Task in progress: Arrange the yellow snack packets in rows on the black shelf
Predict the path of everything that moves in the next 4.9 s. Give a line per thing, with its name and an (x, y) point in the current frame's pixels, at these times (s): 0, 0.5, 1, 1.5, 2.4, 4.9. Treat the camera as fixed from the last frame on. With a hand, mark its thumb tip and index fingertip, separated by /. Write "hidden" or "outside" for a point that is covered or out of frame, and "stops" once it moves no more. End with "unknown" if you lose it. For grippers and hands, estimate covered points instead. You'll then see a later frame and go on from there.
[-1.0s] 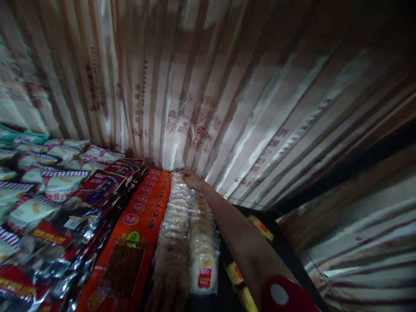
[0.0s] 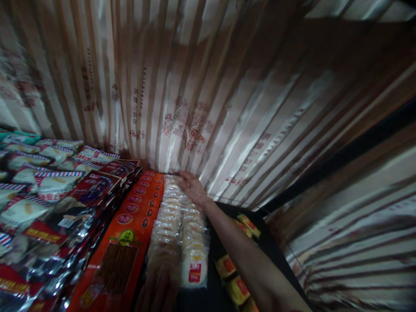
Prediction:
right hand: (181, 179)/(179, 173) outside/(212, 295) outside outside outside (208, 196)/(203, 191)

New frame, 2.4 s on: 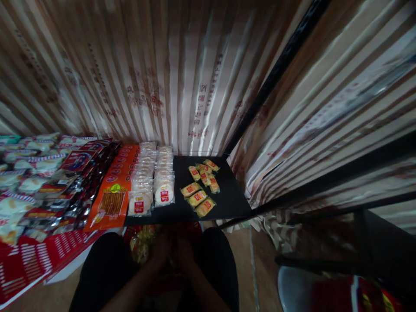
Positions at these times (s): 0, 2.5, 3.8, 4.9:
left hand: (168, 233)/(172, 230) (155, 198)/(153, 185) (137, 222)/(137, 206) (156, 211)/(156, 196)
right hand: (174, 242)/(168, 230) (175, 151)/(174, 150) (161, 250)/(160, 234) (169, 213)/(172, 200)

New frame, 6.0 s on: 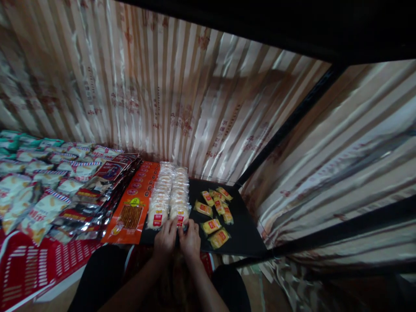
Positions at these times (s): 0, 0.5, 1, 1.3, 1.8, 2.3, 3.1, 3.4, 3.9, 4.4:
white rice cracker packet with red label: (179, 218) (179, 217) (178, 220) (178, 220) (171, 220) (173, 219) (173, 219) (176, 219) (177, 221) (176, 226)
left hand: (174, 228)/(177, 218) (175, 229)/(177, 218) (160, 230)/(164, 217) (157, 225)/(159, 212) (163, 212)/(161, 198) (164, 212)/(164, 201) (157, 220)/(155, 207) (157, 220)/(154, 208) (155, 223)/(156, 208) (170, 231)/(175, 219)
right hand: (184, 227)/(184, 225) (184, 227)/(184, 225) (185, 236)/(181, 232) (184, 238)/(180, 232) (177, 209)/(173, 202) (165, 189)/(160, 182) (168, 231)/(165, 217) (168, 227)/(167, 213) (176, 234)/(175, 222) (185, 228)/(193, 215)

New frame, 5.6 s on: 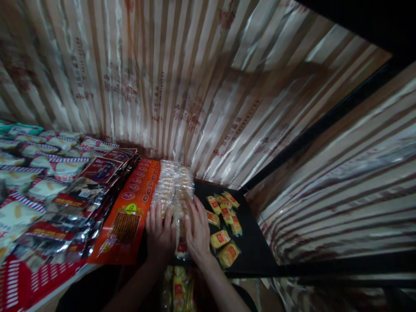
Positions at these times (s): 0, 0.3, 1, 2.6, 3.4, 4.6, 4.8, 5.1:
left hand: (171, 225)/(171, 210) (165, 216)/(160, 201) (167, 215)/(162, 199) (167, 214)/(165, 202) (168, 214)/(164, 200) (164, 223)/(164, 207) (165, 224)/(164, 208) (167, 227)/(166, 210)
right hand: (188, 219)/(188, 203) (156, 188)/(159, 179) (159, 182)/(163, 174) unknown

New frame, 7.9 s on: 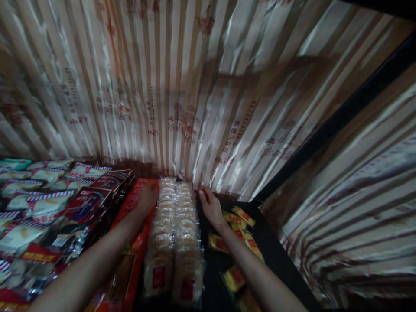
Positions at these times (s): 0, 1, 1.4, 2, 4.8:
left hand: (155, 186)/(157, 183) (162, 180)/(164, 179) (163, 177)/(164, 180) (164, 178)/(165, 180) (161, 189)/(161, 190)
right hand: (200, 192)/(198, 186) (175, 178)/(174, 178) (177, 177)/(174, 178) (177, 178)/(176, 179) (176, 189)/(175, 190)

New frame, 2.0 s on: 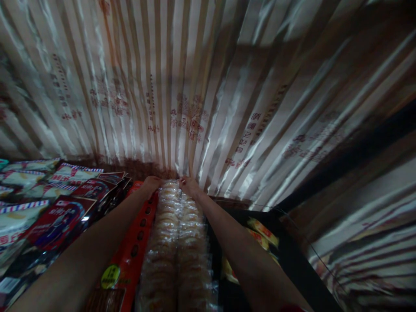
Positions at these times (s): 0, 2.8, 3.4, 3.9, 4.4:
left hand: (164, 183)/(165, 185) (159, 197)/(161, 198) (164, 201)/(160, 206) (161, 199)/(159, 202) (165, 212)/(162, 212)
right hand: (180, 183)/(178, 183) (178, 197)/(177, 198) (180, 196)/(179, 194) (180, 201)/(178, 203) (180, 198)/(178, 200)

